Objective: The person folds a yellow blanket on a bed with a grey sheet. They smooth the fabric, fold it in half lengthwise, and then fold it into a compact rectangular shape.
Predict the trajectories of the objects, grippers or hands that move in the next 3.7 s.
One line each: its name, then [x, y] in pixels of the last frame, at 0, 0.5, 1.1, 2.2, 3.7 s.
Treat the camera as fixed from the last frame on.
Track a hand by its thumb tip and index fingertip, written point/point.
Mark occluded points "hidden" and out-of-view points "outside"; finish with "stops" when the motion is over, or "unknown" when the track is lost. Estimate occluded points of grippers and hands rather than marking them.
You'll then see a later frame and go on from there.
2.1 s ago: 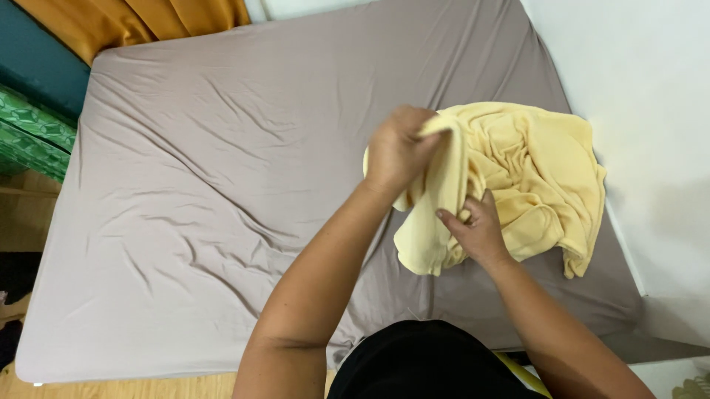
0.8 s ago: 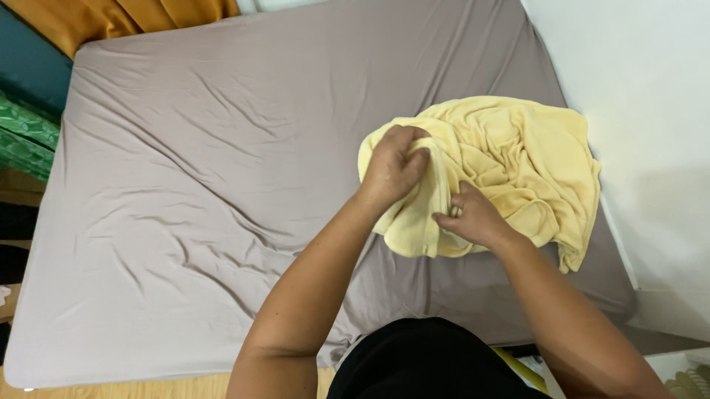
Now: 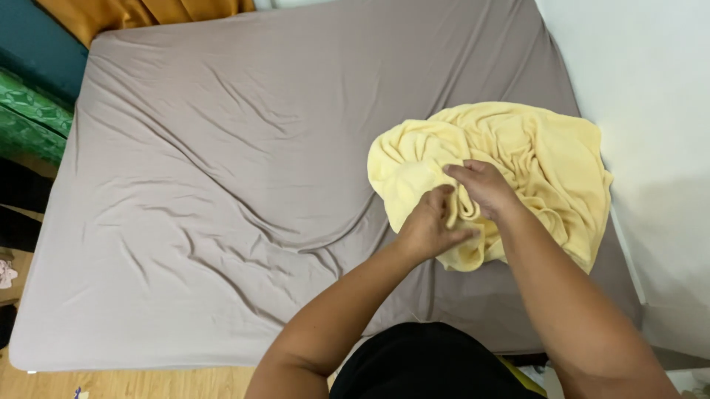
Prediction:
yellow blanket: [505, 172] [502, 163] [495, 164] [504, 159] [493, 217]
left hand: [478, 238]/[448, 190] [434, 197]/[437, 196] [428, 191]/[427, 173] [421, 193]/[433, 192] [445, 360]/[456, 353]
right hand: [447, 167]/[447, 177] [453, 179]/[449, 184] [467, 180]/[465, 183] [481, 187]/[464, 164] [395, 203]/[399, 193]

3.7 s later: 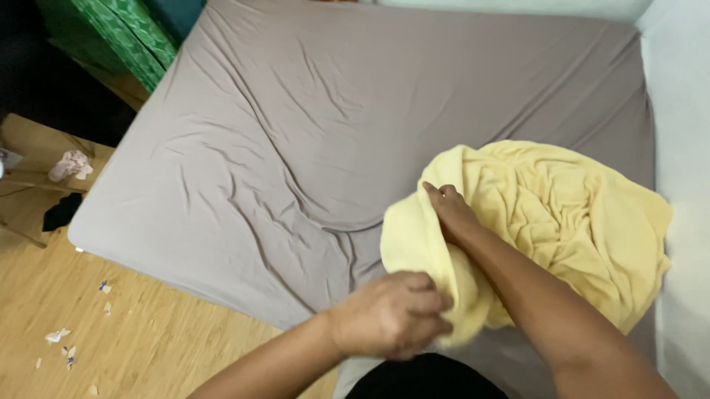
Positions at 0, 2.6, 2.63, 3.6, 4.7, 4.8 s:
yellow blanket: [521, 227] [359, 203] [371, 201] [303, 192] [398, 202] [400, 205]
left hand: [430, 330]/[442, 325] [251, 290]/[279, 267] [246, 289]/[273, 265] [202, 247]/[205, 235] [338, 236]/[341, 227] [345, 230]/[347, 225]

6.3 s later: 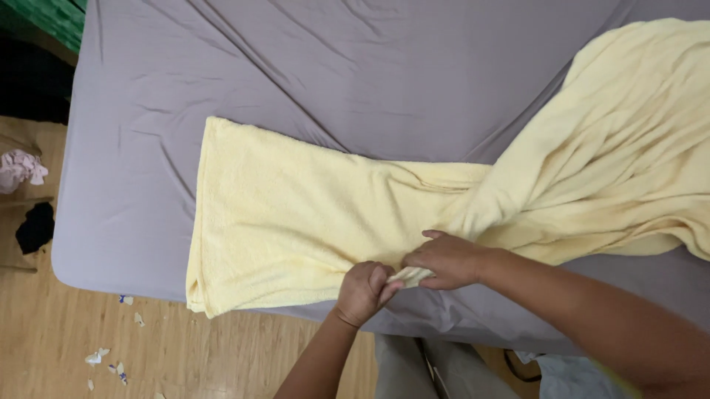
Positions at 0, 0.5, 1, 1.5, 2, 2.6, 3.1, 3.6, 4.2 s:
yellow blanket: [477, 205] [481, 204] [501, 188] [490, 204] [470, 200] [429, 203] [391, 222] [353, 239] [342, 241]
left hand: [398, 282]/[389, 272] [323, 244]/[315, 236] [390, 267]/[392, 255] [388, 284]/[393, 260] [371, 264]/[370, 255] [282, 293]/[285, 279] [245, 293]/[249, 289] [213, 310]/[217, 307] [212, 284]/[209, 277]
right hand: [423, 286]/[403, 263] [631, 205]/[633, 204] unknown

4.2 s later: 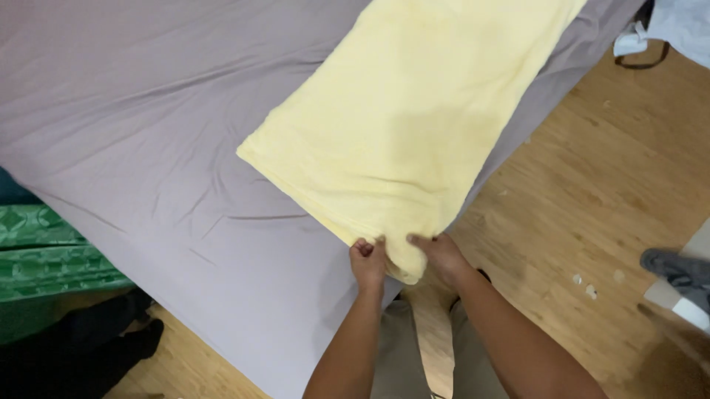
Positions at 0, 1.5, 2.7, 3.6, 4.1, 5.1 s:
yellow blanket: [433, 83] [432, 78] [383, 109] outside outside outside
left hand: [376, 243]/[368, 244] [333, 177]/[324, 189] [244, 295]/[210, 305] outside outside outside
right hand: [414, 233]/[414, 227] [414, 250]/[435, 246] [368, 330]/[374, 330] outside outside outside

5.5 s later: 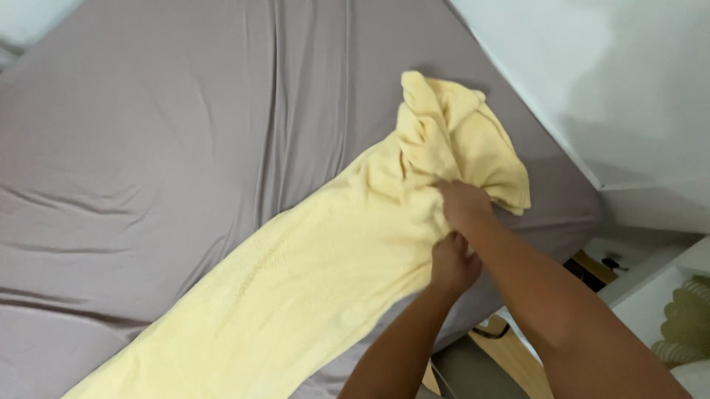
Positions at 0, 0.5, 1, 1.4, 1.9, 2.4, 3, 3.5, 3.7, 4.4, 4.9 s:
yellow blanket: [338, 249] [351, 240] [353, 243] [342, 259] [278, 353] outside outside outside outside outside outside
left hand: [475, 249]/[467, 231] [487, 207]/[448, 185] [454, 189]/[454, 182] [305, 132]/[347, 130] [203, 178]/[212, 168] [235, 241]/[241, 237] [219, 358]/[254, 349] [244, 336]/[249, 308] [221, 361]/[232, 327] outside outside
right hand: [446, 196]/[437, 175] [464, 210]/[455, 206] [514, 206]/[489, 215] [528, 196]/[519, 182] [570, 223]/[565, 206] [312, 304]/[325, 285] [274, 335]/[279, 320] [305, 306]/[285, 288] [307, 301]/[295, 268] [337, 303]/[317, 285] [270, 306]/[255, 273]

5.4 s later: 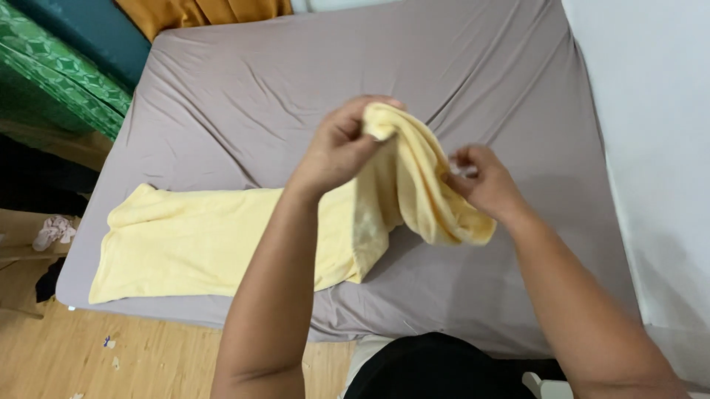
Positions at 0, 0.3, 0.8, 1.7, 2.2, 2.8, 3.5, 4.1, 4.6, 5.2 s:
yellow blanket: [333, 233] [349, 237] [353, 228] [344, 223] [335, 229] [330, 227] [337, 228] [347, 231] [325, 223] [356, 229]
left hand: [388, 131]/[397, 107] [414, 155]/[432, 136] [420, 144]/[441, 124] [382, 104]/[389, 79] [349, 100]/[352, 78] [316, 126]/[314, 113] [330, 123]/[326, 108] [373, 130]/[371, 109] [521, 163]/[524, 144] [425, 237]/[416, 219]
right hand: [448, 177]/[451, 159] [454, 174]/[448, 162] [441, 168]/[446, 156] [474, 215]/[461, 209] [477, 206]/[483, 208] [559, 184]/[559, 188] [575, 189]/[563, 188] [592, 192]/[600, 183] [517, 180]/[514, 158] [584, 126]/[585, 123]

